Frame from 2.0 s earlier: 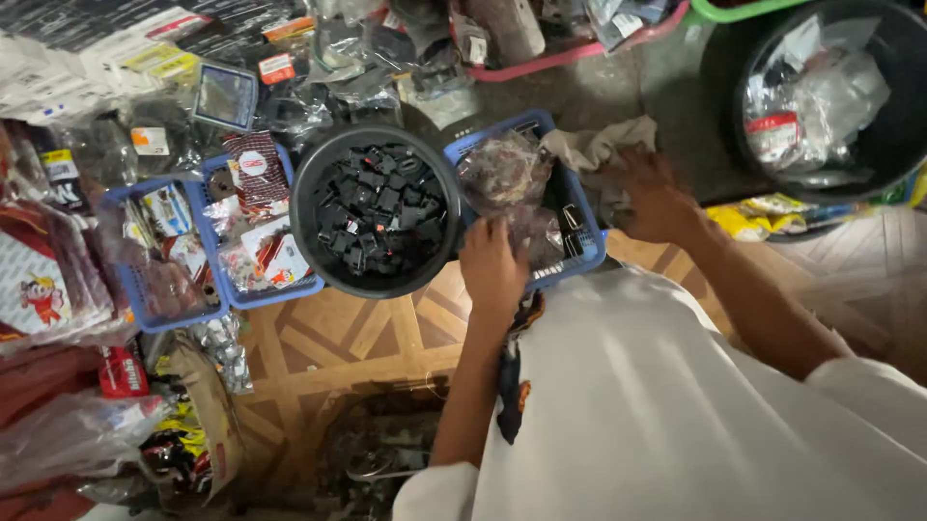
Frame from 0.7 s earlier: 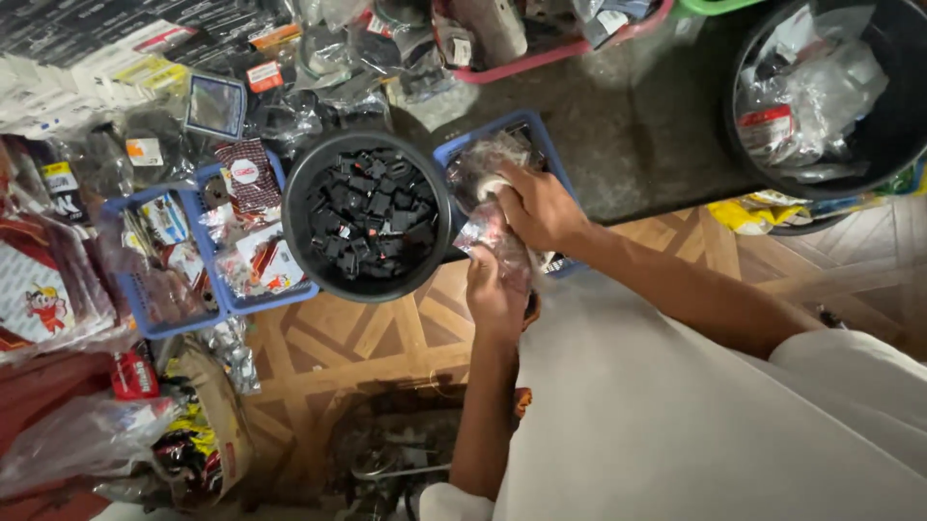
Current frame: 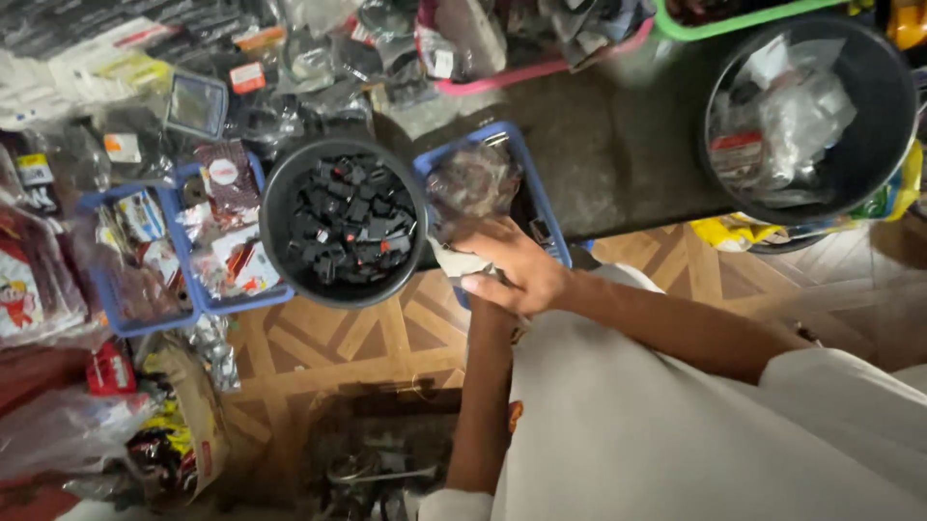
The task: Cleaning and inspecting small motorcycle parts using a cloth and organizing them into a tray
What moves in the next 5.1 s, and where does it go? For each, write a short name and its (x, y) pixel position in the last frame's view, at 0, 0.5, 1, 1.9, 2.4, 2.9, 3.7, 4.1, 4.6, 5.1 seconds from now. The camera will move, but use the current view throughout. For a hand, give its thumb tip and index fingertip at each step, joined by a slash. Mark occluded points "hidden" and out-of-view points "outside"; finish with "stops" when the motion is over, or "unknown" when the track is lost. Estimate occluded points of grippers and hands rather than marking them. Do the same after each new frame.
off-white cleaning cloth: (463, 260) (507, 225) (553, 244) (625, 159) (646, 182) (590, 195) (478, 206) (519, 170) (594, 181) (685, 129)
small clear and red parts packet: (475, 239) (481, 243) (519, 236) (616, 126) (632, 117) (632, 117) (632, 117) (632, 117) (632, 117) hidden
clear packet with round part: (472, 181) (472, 181) (472, 181) (472, 181) (486, 159) (491, 176) (469, 200) (488, 206) (559, 227) (629, 107)
small parts packet with white label: hidden hidden hidden hidden hidden hidden (485, 159) (485, 159) (485, 159) (509, 139)
left hand: (483, 253)/(494, 244) (497, 274)/(502, 261) (515, 249)/(523, 230) (503, 221)/(489, 215) (491, 184)/(481, 178) (466, 183)/(467, 168) (492, 238)/(483, 218) (480, 249)/(496, 227) (541, 240)/(538, 233) (526, 168)/(471, 148)
right hand: (467, 285)/(455, 253) (489, 219)/(502, 232) (565, 152)/(553, 192) (621, 132)/(629, 125) (617, 182)/(645, 178) (568, 205)/(583, 189) (451, 239)/(454, 214) (503, 183)/(517, 169) (568, 204)/(581, 206) (663, 129)/(698, 113)

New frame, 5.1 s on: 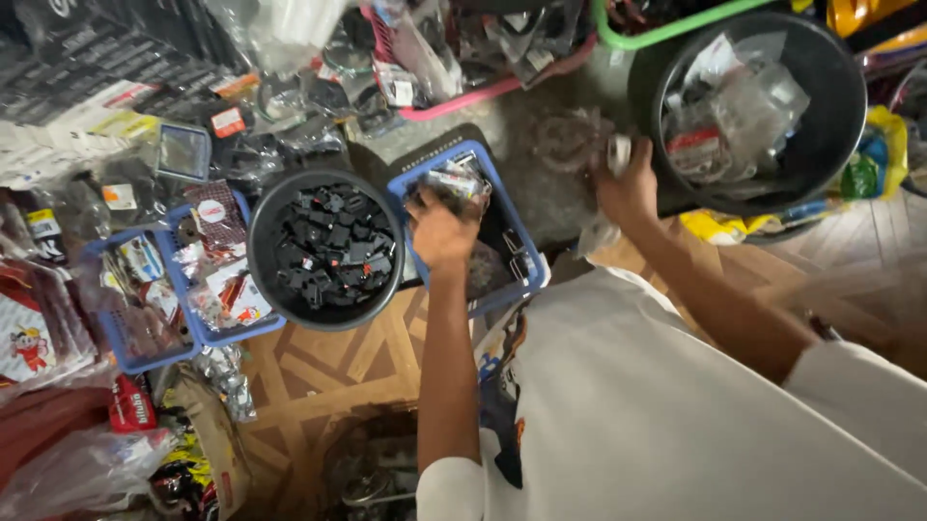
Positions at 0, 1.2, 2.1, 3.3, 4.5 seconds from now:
off-white cleaning cloth: (617, 156) (509, 226) (497, 237) (463, 212) (376, 273)
small parts packet with white label: (455, 181) (514, 251) (483, 226) (570, 133) (570, 133)
red and white printed parts packet: hidden (445, 202) (445, 202) (437, 207) (445, 291)
left hand: (476, 204)/(426, 191) (503, 228)/(510, 216) (448, 242)/(450, 236) (392, 237)/(412, 217) (427, 272)/(442, 273)
right hand: (595, 159)/(628, 141) (492, 227)/(503, 217) (480, 256)/(493, 231) (442, 219)/(469, 196) (404, 300)/(377, 267)

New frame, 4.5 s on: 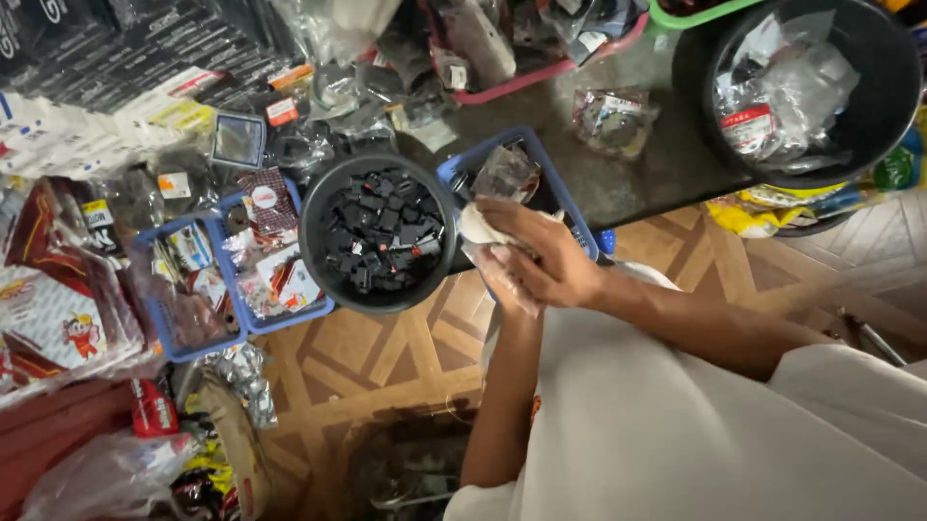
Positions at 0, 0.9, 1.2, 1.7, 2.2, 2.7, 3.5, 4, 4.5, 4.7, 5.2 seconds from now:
off-white cleaning cloth: (485, 224) (632, 225) (619, 175) (683, 61) (699, 118) (652, 167) (626, 199) (665, 187) (634, 195) (665, 174) (699, 123)
red and white printed parts packet: (507, 272) (594, 197) (617, 205) (665, 100) (712, 90) (712, 90) (712, 90) (712, 90) (712, 90) (712, 90) hidden
red and white sprocket packet: hidden hidden (564, 152) (564, 152) (548, 157) (635, 203) (661, 234) (659, 231) (677, 228) (644, 198) (658, 110)
left hand: (489, 253)/(510, 250) (542, 204)/(554, 194) (638, 210)/(569, 198) (581, 185)/(560, 172) (557, 178)/(544, 198) (580, 201)/(591, 180) (591, 240)/(606, 195) (600, 230)/(614, 192) (625, 215)/(634, 197) (643, 195)/(632, 198) (600, 212)/(604, 213)
right hand: (513, 252)/(487, 218) (616, 170)/(592, 173) (613, 204)/(608, 170) (675, 76)/(687, 44) (680, 138)/(693, 111) (648, 188)/(641, 159) (641, 219)/(628, 193) (691, 216)/(641, 184) (654, 209)/(624, 182) (656, 168)/(642, 149) (666, 116)/(667, 82)

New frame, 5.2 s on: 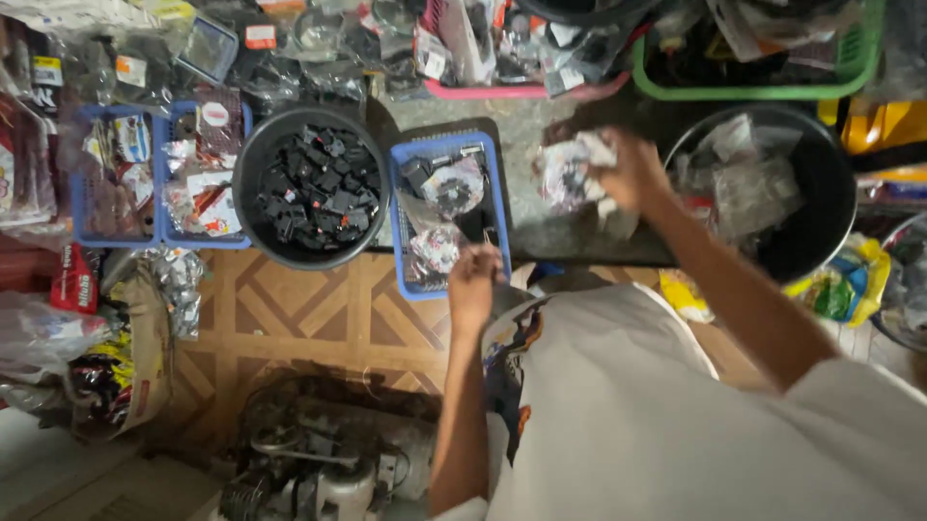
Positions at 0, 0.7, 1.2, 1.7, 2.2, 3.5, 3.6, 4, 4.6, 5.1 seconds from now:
off-white cleaning cloth: (611, 195) (616, 174) (597, 187) (530, 186) (584, 192) (527, 241) (541, 226) (589, 122) (681, 116) (516, 173)
red and white sprocket packet: (453, 188) (453, 188) (463, 184) (544, 236) (555, 209) (496, 245) (517, 236) (562, 165) (582, 161) (582, 161)
clear red-patterned sprocket packet: (433, 252) (433, 252) (433, 252) (433, 252) (433, 252) (433, 252) (433, 252) (447, 248) (430, 235) (519, 248)
left hand: (487, 246)/(493, 248) (465, 200)/(435, 180) (441, 193)/(439, 190) (528, 223)/(538, 214) (530, 209)/(536, 212) (490, 225)/(506, 230) (487, 228)/(505, 243) (465, 268)/(444, 218) (418, 238)/(428, 231) (482, 221)/(517, 214)
right hand: (584, 178)/(597, 147) (609, 180)/(616, 154) (585, 202)/(592, 172) (543, 213)/(534, 182) (583, 166)/(571, 143) (527, 252)/(526, 217) (546, 226)/(544, 198) (592, 141)/(592, 111) (683, 116)/(703, 92) (530, 220)/(515, 179)

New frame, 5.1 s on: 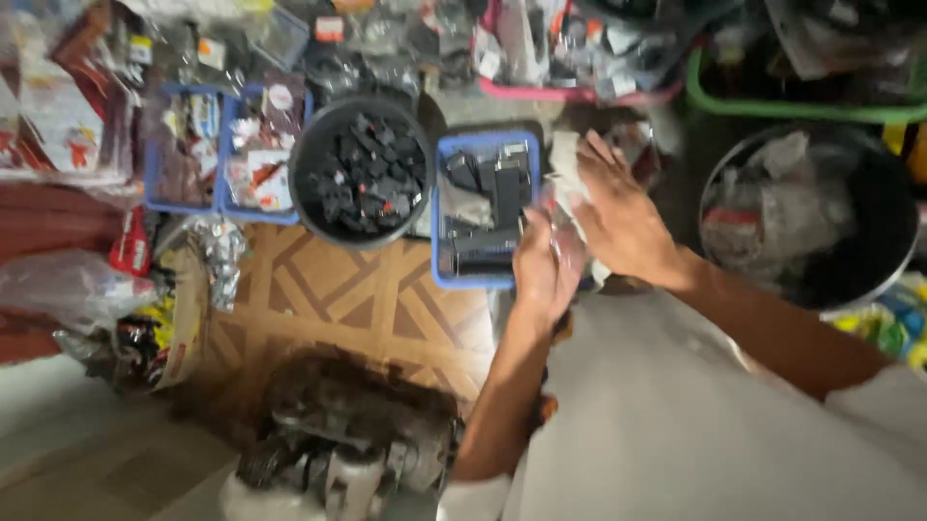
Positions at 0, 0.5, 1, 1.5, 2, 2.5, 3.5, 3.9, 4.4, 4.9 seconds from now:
off-white cleaning cloth: (568, 166) (562, 145) (563, 204) (562, 192) (646, 255) (672, 155) (559, 178) (598, 235) (621, 197) (612, 220)
clear red-patterned sprocket packet: (562, 239) (568, 227) (564, 246) (560, 261) (625, 192) (627, 154) stops
plain translucent plastic packet: (463, 204) (463, 204) (463, 204) (463, 204) (463, 204) (466, 193) (565, 226) (557, 209) (587, 169) (591, 205)
left hand: (527, 212)/(562, 210) (513, 207)/(556, 189) (542, 193)/(562, 193) (530, 223)/(555, 235) (574, 232)/(569, 238) (476, 201)/(453, 210) (533, 216)/(545, 198) (505, 204)/(520, 200) (595, 225)/(588, 210) (581, 253)/(580, 253)
right hand: (576, 214)/(566, 172) (566, 204)/(557, 155) (566, 244)/(557, 218) (561, 221)/(556, 202) (639, 191)/(644, 184) (641, 170)/(688, 146) (555, 228)/(551, 193) (588, 198)/(582, 204) (605, 196)/(603, 199) (590, 221)/(601, 198)

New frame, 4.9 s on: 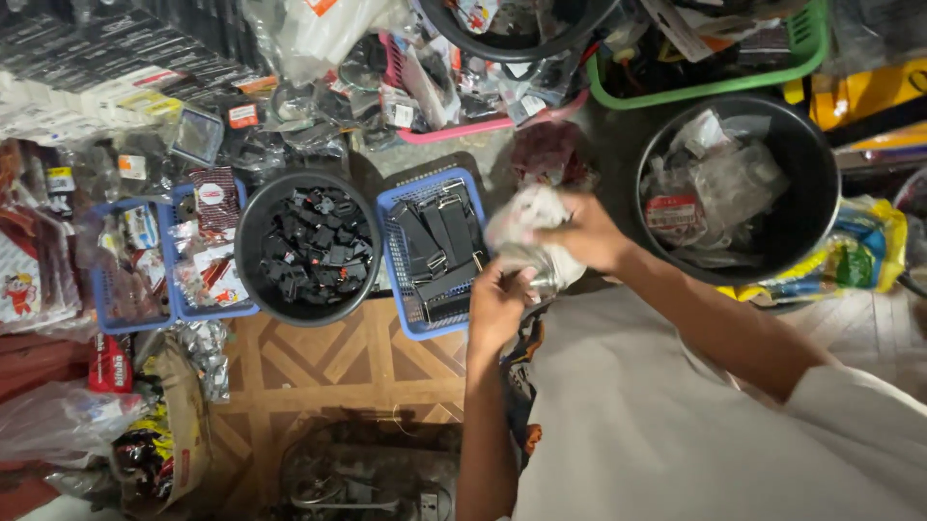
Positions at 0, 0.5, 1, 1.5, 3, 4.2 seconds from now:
off-white cleaning cloth: (547, 234) (570, 272) (580, 213) (616, 166) (468, 235) (522, 258)
plain translucent plastic packet: (519, 232) (512, 231) (534, 171) (540, 177) stops
black rubber strap with metal clips: (446, 282) (446, 282) (457, 276) (445, 262) (419, 236) (448, 278)
left hand: (530, 270)/(530, 269) (519, 266)/(518, 260) (469, 273)/(450, 260) (449, 271)/(435, 252) (423, 233)/(474, 210) (422, 237)/(445, 200)
right hand: (527, 241)/(531, 215) (533, 263)/(542, 256) (561, 174)/(573, 165) (623, 142)/(628, 148) (503, 292)/(495, 286) (522, 269)/(512, 258)

